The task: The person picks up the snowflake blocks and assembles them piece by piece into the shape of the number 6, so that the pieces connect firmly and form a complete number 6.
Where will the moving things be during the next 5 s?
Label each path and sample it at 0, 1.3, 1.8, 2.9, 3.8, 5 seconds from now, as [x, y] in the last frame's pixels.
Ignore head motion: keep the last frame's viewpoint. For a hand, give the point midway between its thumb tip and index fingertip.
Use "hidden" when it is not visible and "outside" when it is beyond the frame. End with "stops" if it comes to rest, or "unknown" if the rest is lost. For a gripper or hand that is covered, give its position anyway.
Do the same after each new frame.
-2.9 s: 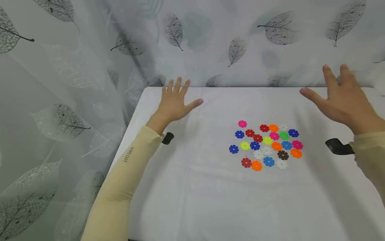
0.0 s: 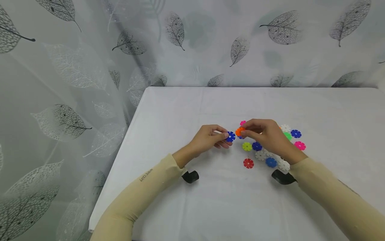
dark blue snowflake block: [230, 137] [232, 133] [228, 142] [219, 134] [220, 137] [226, 142]
orange snowflake block: [240, 133] [237, 129] hidden [221, 125] [222, 127] [230, 134]
yellow snowflake block: [270, 141] [270, 141] [270, 141] [270, 141] [269, 141] [237, 128]
left hand: [231, 135] [233, 130] [237, 137] [224, 126] [226, 129] [234, 137]
right hand: [242, 133] [240, 130] [238, 136] [267, 117] [272, 142] [241, 128]

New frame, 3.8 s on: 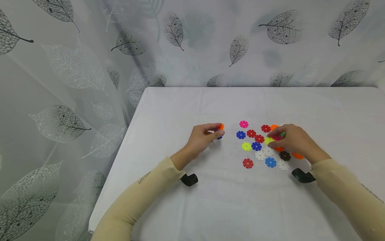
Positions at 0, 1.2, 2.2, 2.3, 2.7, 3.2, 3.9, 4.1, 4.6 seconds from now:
dark blue snowflake block: [219, 137] [225, 142] [224, 143] [224, 142] [223, 145] [218, 142] stops
orange snowflake block: [221, 127] [229, 134] [228, 135] [229, 135] [227, 141] [220, 135] stops
yellow snowflake block: [268, 141] [236, 128] [233, 130] [233, 130] [233, 134] [224, 129] [219, 125] stops
left hand: [225, 129] [233, 137] [234, 137] [234, 137] [234, 134] [224, 129] [220, 124] stops
right hand: [271, 142] [240, 128] [236, 129] [236, 130] [235, 133] [268, 113] [283, 137] [283, 143] [281, 149]

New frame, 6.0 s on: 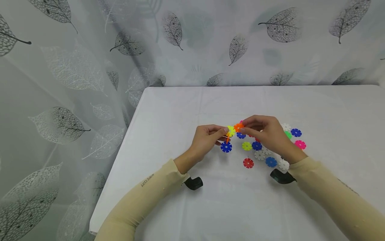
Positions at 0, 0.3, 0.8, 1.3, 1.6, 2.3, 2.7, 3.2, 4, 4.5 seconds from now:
dark blue snowflake block: [226, 147] [225, 148] [225, 148] [222, 149] [224, 151] [222, 154] [218, 151] [219, 150] [226, 150] [228, 153]
orange snowflake block: [228, 139] [227, 140] [228, 140] [225, 142] [227, 143] [224, 147] [219, 144] [218, 142] [224, 143] [226, 145]
yellow snowflake block: [230, 131] [230, 132] [231, 133] [230, 135] [231, 136] [228, 142] [222, 139] [219, 136] [223, 137] [225, 140]
orange snowflake block: [239, 127] [239, 128] [238, 130] [235, 132] [235, 133] [235, 133] [229, 132] [224, 128] [225, 128] [228, 131]
right hand: [242, 128] [243, 129] [244, 130] [241, 133] [241, 133] [241, 135] [267, 118] [298, 118] [293, 145] [289, 145]

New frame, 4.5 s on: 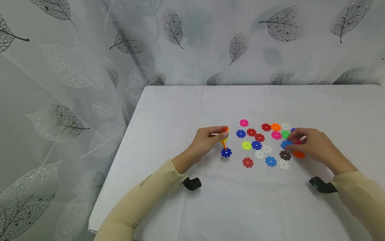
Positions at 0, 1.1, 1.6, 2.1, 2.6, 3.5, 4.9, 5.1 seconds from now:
dark blue snowflake block: [226, 153] [229, 154] [229, 155] [228, 154] [226, 154] [230, 162] [233, 156] [232, 156]
orange snowflake block: [224, 145] [228, 147] [228, 147] [228, 148] [227, 147] [228, 155] [228, 150] [228, 150]
yellow snowflake block: [224, 140] [229, 141] [229, 141] [228, 141] [227, 140] [227, 148] [223, 142] [223, 143]
orange snowflake block: [226, 131] [232, 133] [233, 134] [232, 135] [232, 134] [231, 141] [224, 135] [224, 135]
light blue snowflake block: [286, 145] [242, 126] [239, 127] [239, 129] [239, 129] [237, 135] [226, 128] [226, 128]
right hand: [289, 146] [246, 125] [243, 126] [242, 127] [242, 129] [239, 134] [305, 136] [303, 143]

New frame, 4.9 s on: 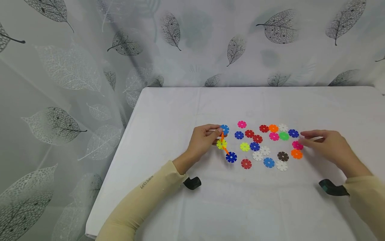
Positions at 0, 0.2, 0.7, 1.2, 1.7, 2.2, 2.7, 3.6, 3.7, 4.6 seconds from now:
dark blue snowflake block: [232, 157] [231, 158] [230, 159] [232, 162] [234, 164] [234, 165] [233, 166] [233, 168] [232, 168] [232, 172]
orange snowflake block: [226, 151] [226, 152] [226, 152] [228, 154] [230, 156] [230, 157] [230, 158] [229, 159] [229, 160] [229, 164]
yellow snowflake block: [221, 144] [221, 144] [222, 145] [224, 147] [226, 148] [227, 149] [227, 150] [226, 151] [226, 152] [225, 156]
orange snowflake block: [223, 137] [223, 136] [224, 137] [226, 139] [229, 140] [229, 141] [230, 142] [230, 144] [229, 144] [227, 149]
light blue snowflake block: [224, 129] [224, 129] [226, 131] [229, 133] [232, 134] [234, 135] [234, 135] [234, 137] [234, 138] [230, 139]
pink snowflake block: [297, 145] [297, 145] [297, 146] [278, 140] [257, 135] [243, 134] [241, 133] [241, 135] stops
left hand: [224, 128] [224, 128] [226, 130] [228, 132] [231, 134] [232, 135] [232, 135] [233, 137] [234, 137] [239, 142]
right hand: [303, 137] [301, 144] [300, 146] [281, 138] [260, 133] [247, 134] [246, 133] [247, 136] [247, 137] [247, 139]

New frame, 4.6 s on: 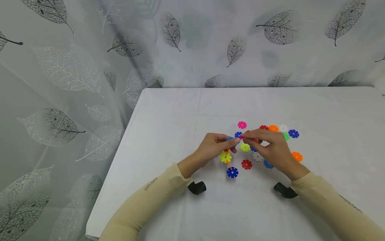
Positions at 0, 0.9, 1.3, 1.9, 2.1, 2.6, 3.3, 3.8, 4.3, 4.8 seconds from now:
dark blue snowflake block: [232, 173] [244, 160] [247, 157] [245, 155] [242, 152] [232, 154] [235, 159] [234, 161] [236, 162] [237, 165]
orange snowflake block: [229, 165] [236, 155] [239, 153] [237, 153] [236, 150] [227, 151] [230, 156] [230, 157] [232, 158] [233, 161]
yellow snowflake block: [226, 157] [229, 151] [231, 150] [231, 149] [230, 148] [223, 145] [226, 152] [226, 152] [228, 152] [228, 156]
light blue snowflake block: [230, 140] [225, 137] [224, 137] [226, 140] [225, 138] [222, 133] [227, 138] [228, 139] stops
pink snowflake block: [240, 138] [229, 128] [227, 128] [228, 129] [229, 129] [229, 129] [235, 134] [236, 136] stops
orange snowflake block: [297, 157] [297, 157] [297, 157] [296, 156] [296, 156] [276, 147] [249, 133] [245, 133] stops
left hand: [239, 142] [229, 131] [229, 131] [230, 131] [231, 132] [232, 131] [237, 136] [238, 137] [240, 137] [241, 139]
right hand: [247, 140] [298, 125] [300, 138] [296, 156] [295, 157] [279, 145] [254, 132] [250, 132] [251, 133] [250, 136]

